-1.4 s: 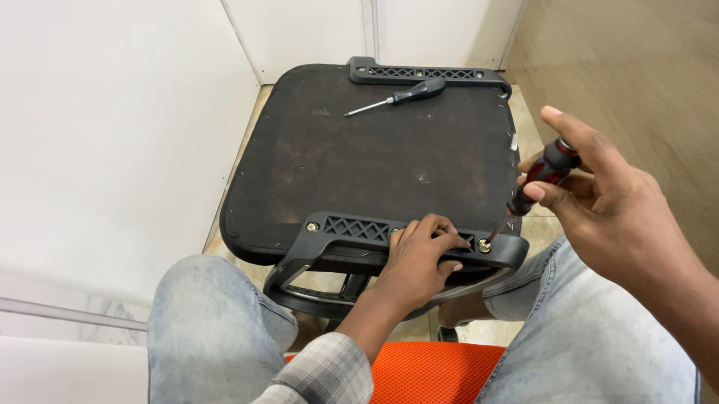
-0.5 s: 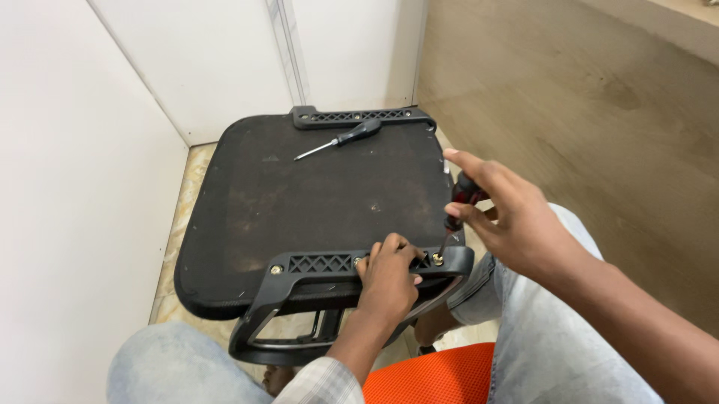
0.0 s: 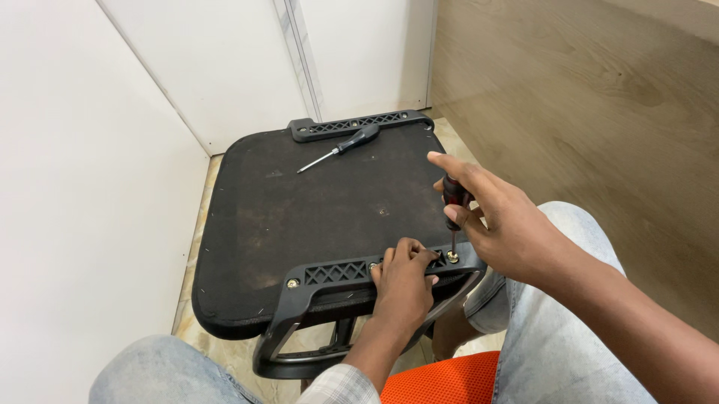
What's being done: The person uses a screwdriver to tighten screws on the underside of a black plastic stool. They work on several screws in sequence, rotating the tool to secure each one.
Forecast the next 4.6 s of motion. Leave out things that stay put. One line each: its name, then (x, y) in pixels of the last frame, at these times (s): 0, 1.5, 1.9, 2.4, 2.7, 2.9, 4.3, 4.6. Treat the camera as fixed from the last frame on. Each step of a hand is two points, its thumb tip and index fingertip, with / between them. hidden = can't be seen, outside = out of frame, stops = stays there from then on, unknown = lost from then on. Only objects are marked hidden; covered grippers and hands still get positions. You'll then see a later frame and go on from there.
red and black screwdriver: (454, 204) (456, 202) (466, 194) (463, 195) (464, 193) (465, 196) (465, 206) (474, 198)
left hand: (434, 282)/(436, 258) (471, 219)/(461, 198) (474, 222)/(469, 200) (470, 213)/(475, 201) (466, 216)/(465, 201) (462, 222)/(468, 209) (466, 225)/(461, 212) (484, 228)/(470, 204)
right hand: (447, 212)/(427, 152) (450, 213)/(436, 160) (462, 212)/(459, 166) (455, 212)/(449, 158) (458, 208)/(452, 164) (462, 206)/(442, 162) (447, 223)/(433, 182) (469, 212)/(455, 167)

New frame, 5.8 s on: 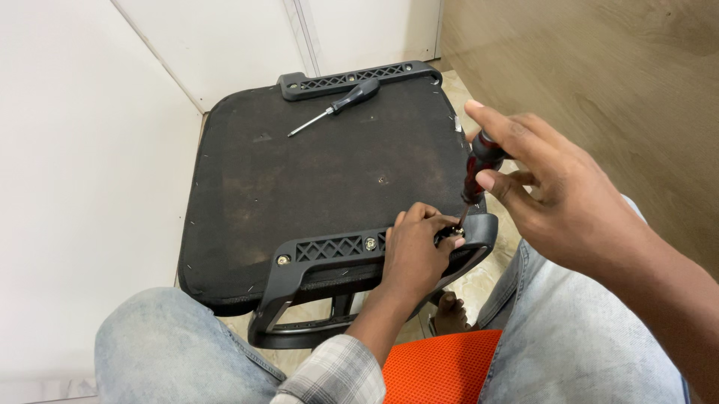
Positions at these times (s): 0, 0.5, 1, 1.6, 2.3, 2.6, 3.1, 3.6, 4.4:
right hand: (483, 177)/(465, 109) (468, 189)/(443, 130) (480, 177)/(458, 111) (486, 172)/(469, 113) (477, 165)/(477, 110) (464, 193)/(452, 133) (480, 190)/(475, 141) (494, 184)/(493, 123) (471, 190)/(479, 134)

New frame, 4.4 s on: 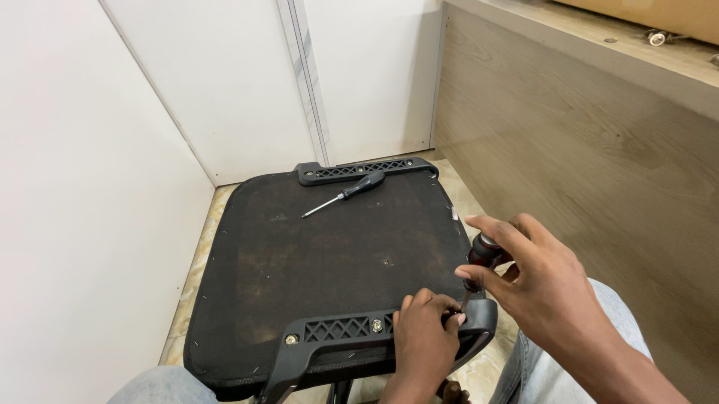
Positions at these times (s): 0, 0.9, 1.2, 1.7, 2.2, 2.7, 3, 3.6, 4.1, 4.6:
brass screw: (461, 314) (451, 322) (450, 317) (444, 316) (447, 313) (445, 318) (452, 317) (455, 311) (482, 321) hidden
left hand: (461, 318)/(457, 313) (367, 339)/(364, 323) (366, 338)/(364, 326) (367, 338)/(365, 326) (366, 337)/(366, 325) (365, 336)/(363, 325) (364, 337)/(364, 327) (362, 322)/(358, 320) (419, 321)/(415, 302) (441, 324)/(437, 305)
right hand: (471, 278)/(475, 227) (465, 270)/(460, 222) (463, 275)/(468, 217) (468, 267)/(474, 203) (462, 271)/(473, 222) (461, 267)/(464, 205) (458, 277)/(446, 210) (460, 265)/(456, 203) (460, 270)/(456, 218) (466, 286)/(453, 220)

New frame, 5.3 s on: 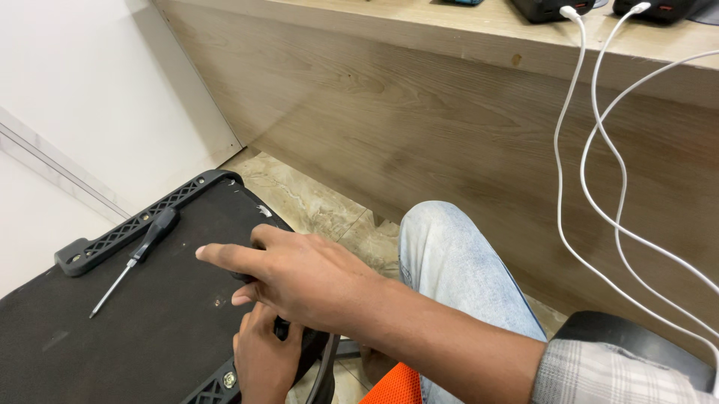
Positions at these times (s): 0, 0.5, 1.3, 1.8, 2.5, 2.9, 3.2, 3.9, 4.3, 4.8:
red and black screwdriver: (246, 275) (243, 280) (223, 280) (210, 280) (240, 254) (243, 240) (250, 241) (249, 262) (248, 248) (243, 267)
left hand: (301, 317)/(289, 306) (294, 313)/(283, 311) (300, 312)/(286, 305) (319, 313)/(292, 279) (303, 324)/(306, 301) (307, 306)/(304, 290) (305, 308)/(298, 297) (308, 309)/(301, 298) (310, 312)/(303, 297) (304, 305)/(293, 295)
right hand: (239, 292)/(206, 256) (243, 299)/(201, 260) (225, 309)/(193, 267) (246, 317)/(169, 285) (263, 300)/(205, 258) (275, 290)/(204, 250) (247, 283)/(213, 231) (239, 285)/(231, 238) (263, 284)/(217, 243) (244, 290)/(212, 256)

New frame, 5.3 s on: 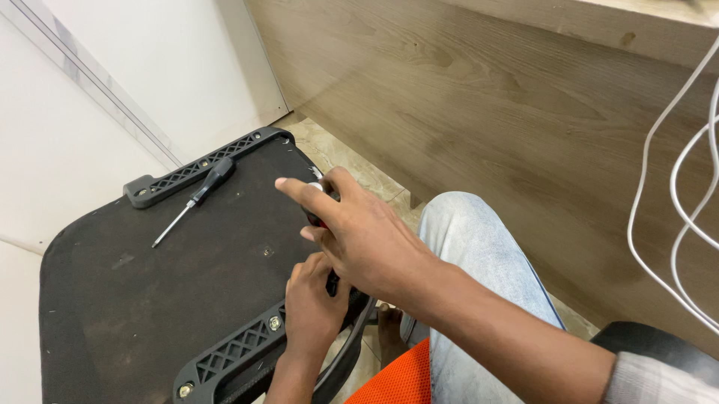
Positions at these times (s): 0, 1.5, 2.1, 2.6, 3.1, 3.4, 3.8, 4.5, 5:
red and black screwdriver: (319, 215) (327, 226) (318, 227) (308, 227) (323, 241) hidden hidden hidden hidden
left hand: (349, 274)/(342, 265) (353, 274)/(344, 268) (352, 275)/(344, 266) (347, 258)/(329, 226) (351, 235)/(347, 230) (353, 228)/(351, 222) (351, 243)/(343, 223) (345, 239)/(343, 232) (354, 225)/(347, 219)
right hand: (311, 234)/(287, 190) (316, 230)/(293, 176) (321, 240)/(289, 191) (316, 242)/(297, 202) (325, 232)/(287, 213) (324, 264)/(280, 222) (308, 251)/(313, 237) (288, 235)/(303, 230) (293, 250)/(316, 226)

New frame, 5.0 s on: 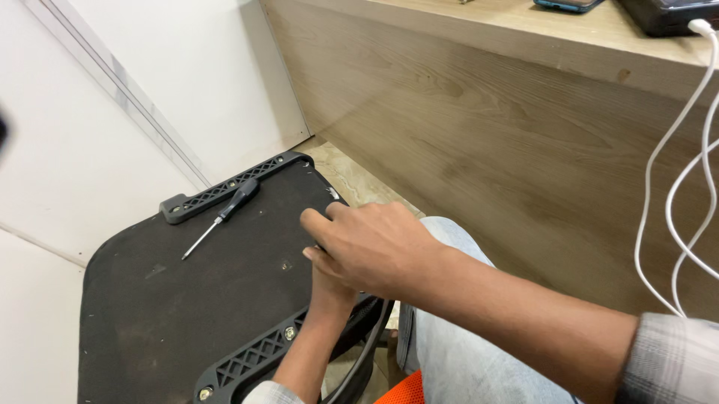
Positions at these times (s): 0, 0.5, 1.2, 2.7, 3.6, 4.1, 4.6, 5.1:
left hand: (369, 237)/(362, 232) (359, 231)/(370, 246) (383, 248)/(390, 247) (390, 247)/(392, 253) (386, 252)/(389, 245) (382, 251)/(381, 252) (383, 250)/(379, 255) (377, 238)/(376, 254)
right hand: (313, 255)/(335, 236) (316, 244)/(348, 229) (333, 254)/(360, 249) (333, 252)/(367, 240) (330, 259)/(356, 243) (359, 253)/(322, 241) (362, 257)/(334, 253) (345, 268)/(348, 241)

